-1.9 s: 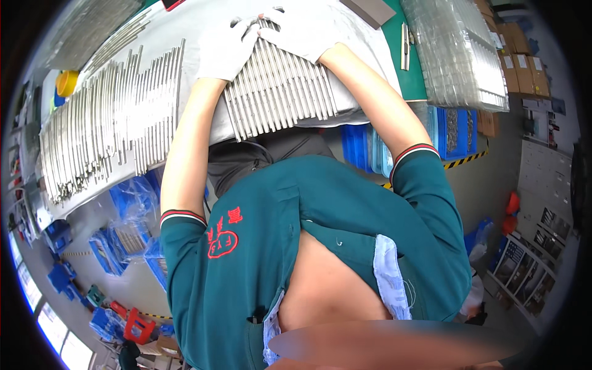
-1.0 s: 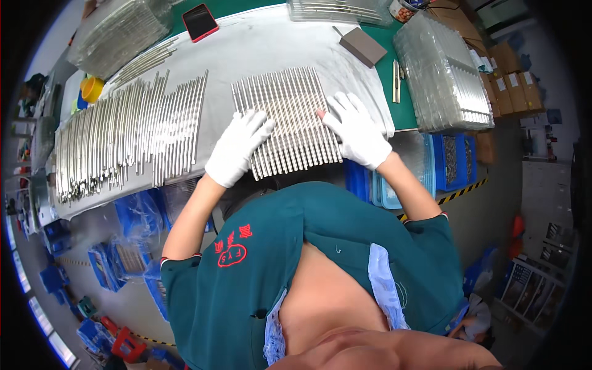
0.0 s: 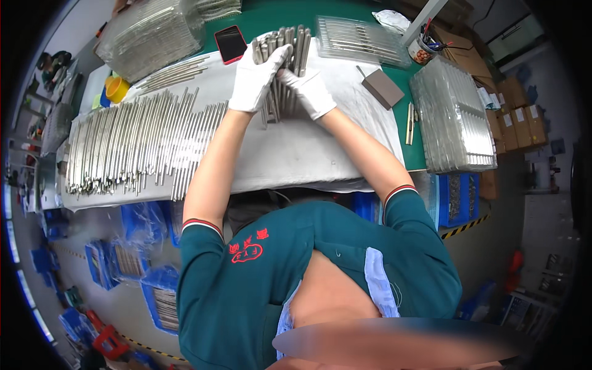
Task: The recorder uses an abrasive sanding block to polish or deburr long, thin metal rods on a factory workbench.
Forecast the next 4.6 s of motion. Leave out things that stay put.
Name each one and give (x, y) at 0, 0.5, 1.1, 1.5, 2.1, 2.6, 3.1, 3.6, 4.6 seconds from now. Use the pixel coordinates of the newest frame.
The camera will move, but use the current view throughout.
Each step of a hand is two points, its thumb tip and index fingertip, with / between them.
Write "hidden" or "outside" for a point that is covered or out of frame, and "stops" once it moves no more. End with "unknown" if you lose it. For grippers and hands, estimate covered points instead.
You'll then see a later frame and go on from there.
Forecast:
bunch of long metal rods: (280, 74) (274, 88) (315, 137) (305, 139) (304, 143) (319, 144) (326, 143) stops
left hand: (288, 52)/(280, 39) (285, 64)/(273, 57) (334, 128)/(328, 99) (325, 125)/(312, 103) (283, 132)/(276, 123) (291, 136)/(285, 123) (316, 168)/(309, 132) (313, 188)/(303, 150) (351, 200)/(367, 174)
right hand: (274, 72)/(275, 70) (263, 125)/(268, 109) (311, 153)/(307, 155) (330, 144)/(338, 145) (301, 158)/(292, 127) (308, 168)/(298, 134) (344, 172)/(335, 138) (344, 81)/(320, 74) (332, 55)/(316, 65)

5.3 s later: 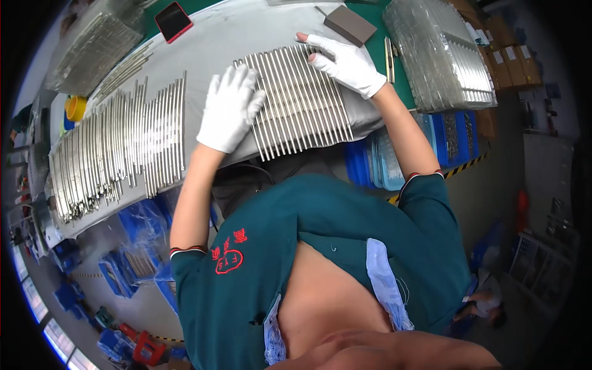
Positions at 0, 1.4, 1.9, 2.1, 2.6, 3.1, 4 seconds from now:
left hand: (265, 95)/(255, 71) (260, 97)/(268, 76) (287, 87)/(292, 67) (285, 90)/(291, 70) (264, 94)/(271, 72) (283, 85)/(285, 68) (262, 92)/(266, 67)
right hand: (304, 57)/(296, 35) (265, 101)/(263, 71) (289, 93)/(285, 64) (289, 93)/(285, 64) unknown

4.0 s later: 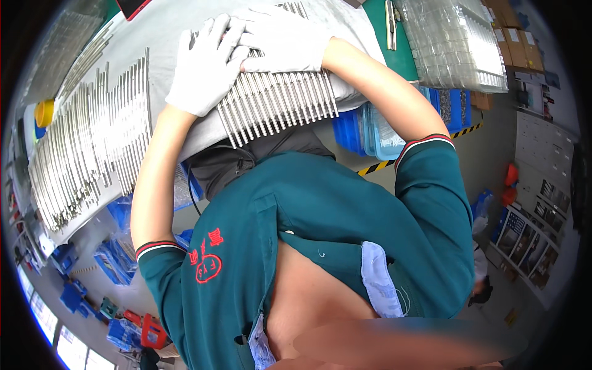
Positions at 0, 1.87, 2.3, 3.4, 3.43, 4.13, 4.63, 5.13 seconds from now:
bunch of long metal rods: (266, 70) (262, 71) (261, 69) (250, 73) (250, 73) (247, 75) (249, 70) (249, 77)
gray sanding block: (355, 2) (355, 2) (355, 2) outside outside outside (367, 18) (358, 23)
left hand: (236, 59)/(240, 31) (238, 92)/(226, 60) (260, 139)/(242, 99) (240, 158)/(210, 121) (235, 155)/(203, 120) (232, 121)/(206, 84) (213, 127)/(184, 90) (229, 125)/(202, 86)
right hand: (244, 64)/(237, 33) (251, 99)/(230, 61) (282, 141)/(253, 103) (333, 4)/outside (336, 1)/outside (337, 26)/outside (353, 36)/(387, 13) (341, 43)/(380, 16)

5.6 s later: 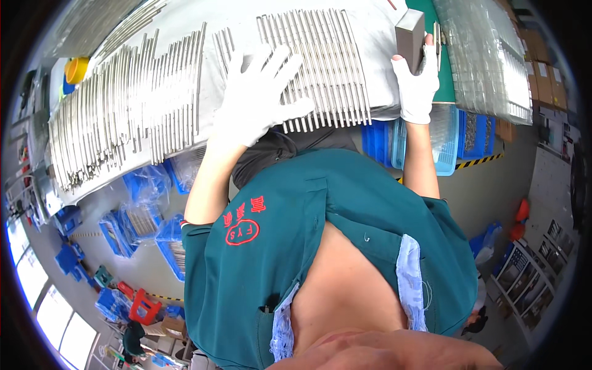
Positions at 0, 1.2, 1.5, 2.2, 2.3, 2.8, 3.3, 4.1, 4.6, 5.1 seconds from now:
bunch of long metal rods: (305, 68) (296, 69) (299, 67) (290, 69) (288, 70) (291, 68) (288, 70) (293, 69) (295, 68) (301, 68)
left hand: (306, 104)/(292, 56) (337, 103)/(331, 53) (330, 104)/(322, 54) (329, 130)/(325, 82) (328, 135)/(325, 87) (353, 136)/(357, 88) (337, 136)/(338, 91) (321, 135)/(318, 90) (327, 139)/(327, 94) (348, 138)/(350, 93)

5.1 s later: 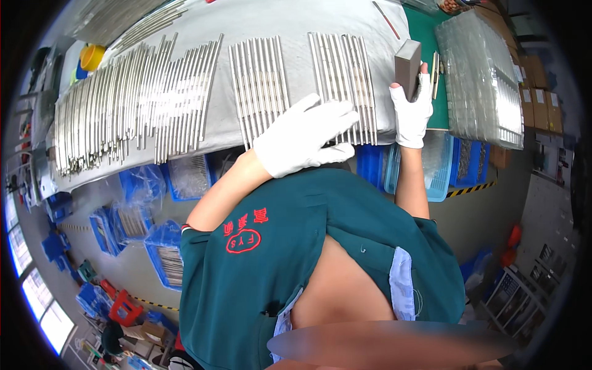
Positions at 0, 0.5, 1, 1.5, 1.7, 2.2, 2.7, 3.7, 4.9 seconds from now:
bunch of long metal rods: (305, 89) (307, 89) (310, 88) (310, 89) (317, 87) stops
left hand: (344, 158)/(348, 116) (297, 151)/(284, 110) (313, 156)/(306, 113) (324, 160)/(321, 117) (298, 146)/(289, 105) (299, 145)/(282, 100) (293, 138)/(277, 101) (295, 145)/(278, 97) (324, 142)/(318, 93)

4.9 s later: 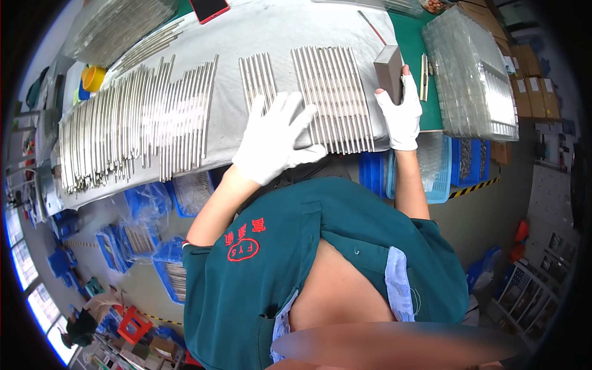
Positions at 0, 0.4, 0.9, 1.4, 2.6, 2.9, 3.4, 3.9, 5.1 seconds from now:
bunch of long metal rods: (310, 102) (309, 101) (308, 101) (308, 101) (296, 102) (305, 100) (311, 100) (319, 97) (318, 98)
left hand: (319, 154)/(310, 106) (334, 154)/(332, 108) (327, 159)/(323, 109) (332, 155)/(325, 108) (341, 160)/(344, 109) (353, 156)/(355, 106) (322, 125)/(311, 84) (344, 161)/(347, 112) (335, 150)/(343, 113)

